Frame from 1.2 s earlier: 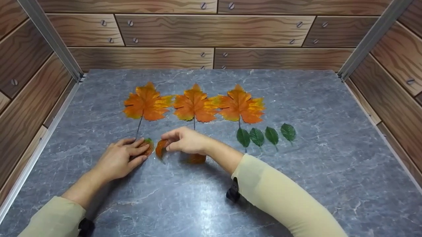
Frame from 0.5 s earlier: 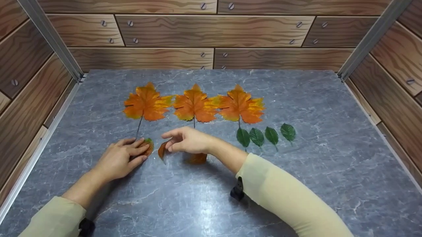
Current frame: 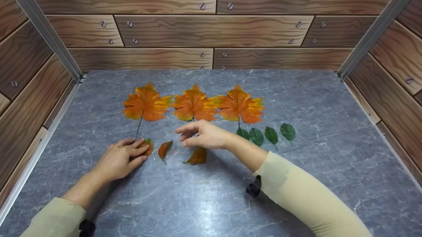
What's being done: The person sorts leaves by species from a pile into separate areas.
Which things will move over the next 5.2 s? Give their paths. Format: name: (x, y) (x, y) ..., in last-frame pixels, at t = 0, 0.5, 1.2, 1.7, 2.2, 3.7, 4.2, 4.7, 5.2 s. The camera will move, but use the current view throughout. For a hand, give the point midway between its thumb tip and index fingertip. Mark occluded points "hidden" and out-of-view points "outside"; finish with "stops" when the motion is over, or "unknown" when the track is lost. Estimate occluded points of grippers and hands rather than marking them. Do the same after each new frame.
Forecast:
small orange leaf with green edge: (197, 157) (197, 157) (197, 157) (197, 157) (197, 159) (200, 148) (194, 146) (187, 150) (184, 153)
right hand: (187, 141) (199, 149) (206, 153) (206, 154) (207, 158) (206, 143) (204, 145) (196, 147) (192, 149)

